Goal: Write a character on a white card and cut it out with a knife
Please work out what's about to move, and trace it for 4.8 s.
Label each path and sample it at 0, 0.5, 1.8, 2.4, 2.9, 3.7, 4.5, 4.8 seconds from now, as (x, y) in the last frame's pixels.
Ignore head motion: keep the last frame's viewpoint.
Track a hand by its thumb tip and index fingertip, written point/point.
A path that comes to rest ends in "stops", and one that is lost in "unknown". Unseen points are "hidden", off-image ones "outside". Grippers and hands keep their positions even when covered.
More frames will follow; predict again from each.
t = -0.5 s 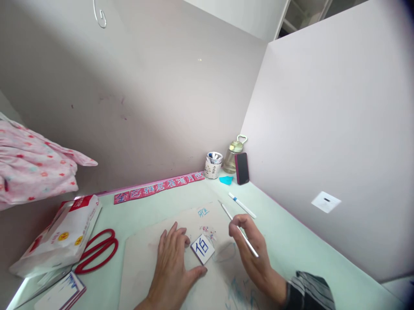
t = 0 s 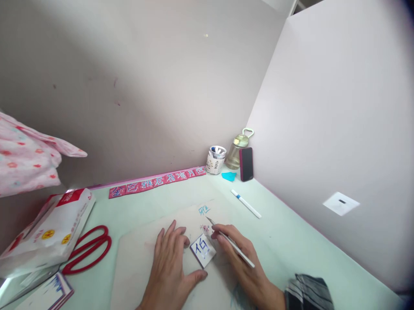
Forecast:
silver craft knife: (232, 243) (237, 254) (237, 258) (238, 259) (234, 257) (229, 253) (226, 254) (226, 255)
right hand: (220, 237)/(211, 230) (214, 243)/(215, 247) (212, 244)/(218, 251) (212, 243)/(221, 251) (208, 245)/(217, 251) (210, 244)/(215, 253) (209, 247)/(213, 254) (209, 251)/(213, 254)

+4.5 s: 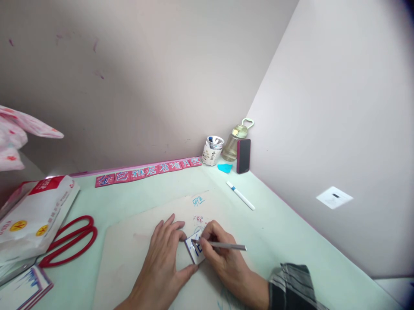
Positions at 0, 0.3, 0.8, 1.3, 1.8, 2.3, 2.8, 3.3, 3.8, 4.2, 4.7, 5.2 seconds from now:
silver craft knife: (220, 245) (219, 247) (219, 249) (217, 248) (218, 250) (218, 251) (219, 253) (219, 255) (220, 257) stops
right hand: (202, 239)/(207, 245) (202, 242)/(206, 246) (202, 242)/(205, 247) (202, 241)/(205, 247) (203, 241)/(206, 249) (203, 241)/(207, 250) (202, 242)/(206, 252) (203, 243)/(206, 252) (202, 244)/(205, 256) (203, 246)/(205, 257) stops

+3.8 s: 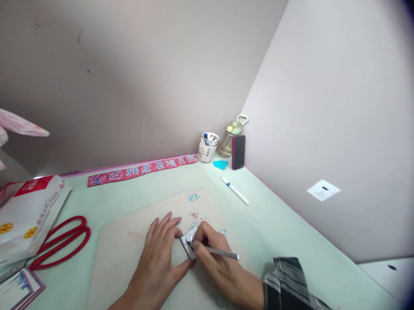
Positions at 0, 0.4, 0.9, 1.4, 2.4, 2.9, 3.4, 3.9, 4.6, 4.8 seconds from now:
small white square card with blue character: (191, 244) (191, 243) (191, 243) (191, 243) (196, 244) (196, 247) (194, 252) stops
silver craft knife: (214, 251) (214, 252) (214, 253) (215, 253) (227, 245) (228, 239) (227, 238) stops
left hand: (187, 253)/(182, 241) (187, 252)/(182, 241) (187, 253)/(182, 241) (187, 252)/(182, 241) (183, 253)/(187, 233) (177, 254)/(190, 233) (184, 266)/(184, 250) (183, 257)/(187, 242) stops
right hand: (197, 239)/(200, 250) (198, 241)/(200, 251) (197, 243)/(200, 252) (197, 243)/(200, 252) (202, 234)/(212, 243) (207, 227)/(216, 237) (204, 225)/(212, 237) (203, 227)/(211, 237) (203, 231)/(213, 238) (203, 231)/(213, 239)

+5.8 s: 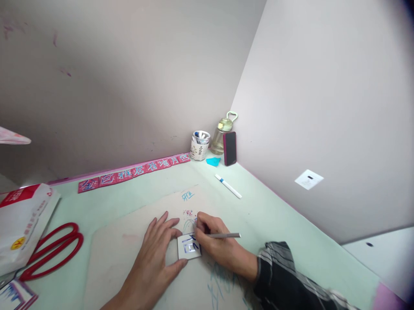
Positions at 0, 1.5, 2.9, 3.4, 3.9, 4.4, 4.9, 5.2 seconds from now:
small white square card with blue character: (189, 247) (189, 247) (198, 250) (194, 247) stops
silver craft knife: (217, 236) (216, 235) (218, 235) (219, 241) (222, 247) (220, 248) stops
right hand: (198, 231)/(206, 235) (201, 234)/(207, 235) (200, 235)/(208, 238) (198, 237)/(207, 242) (199, 236)/(209, 244) (198, 237)/(207, 245) (198, 240)/(206, 247) (198, 240)/(206, 248)

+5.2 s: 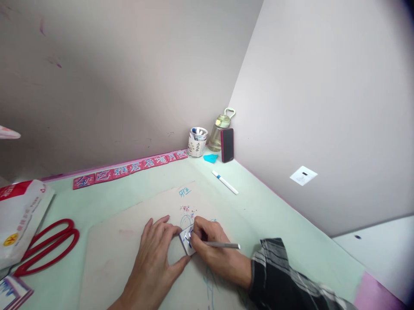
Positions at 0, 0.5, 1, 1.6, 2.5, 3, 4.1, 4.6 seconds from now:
small white square card with blue character: (190, 240) (190, 240) (190, 240) (190, 240) (188, 240) (188, 239) (185, 243) (186, 252)
right hand: (195, 235)/(202, 242) (195, 236)/(203, 243) (196, 237)/(203, 243) (197, 239)/(205, 244) (196, 240)/(207, 247) (198, 240)/(209, 245) (203, 236)/(212, 242) (203, 237)/(212, 241)

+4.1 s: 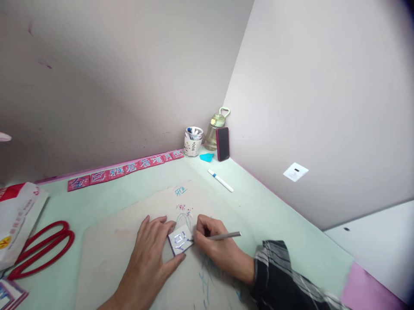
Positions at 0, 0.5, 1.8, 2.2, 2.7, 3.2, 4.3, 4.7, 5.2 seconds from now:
small white square card with blue character: (180, 240) (182, 250) (183, 250) (183, 249) (183, 250) (183, 250) (183, 241) (183, 237) (183, 241)
silver craft knife: (214, 238) (214, 236) (218, 243) (218, 245) (219, 249) (219, 250) (218, 235) (218, 254) (213, 265)
left hand: (178, 250)/(177, 227) (180, 258)/(186, 234) (182, 257)/(183, 239) (182, 258)/(183, 239) (182, 258)/(183, 240) (181, 257)/(182, 240) (177, 250)/(181, 226) (179, 243)/(174, 233) (176, 241)/(175, 235)
right hand: (198, 233)/(207, 238) (198, 234)/(207, 238) (198, 239)/(206, 244) (198, 240)/(206, 246) (197, 243)/(206, 249) (197, 243)/(207, 250) (193, 239)/(196, 227) (193, 248)/(191, 240) (190, 252)/(188, 247)

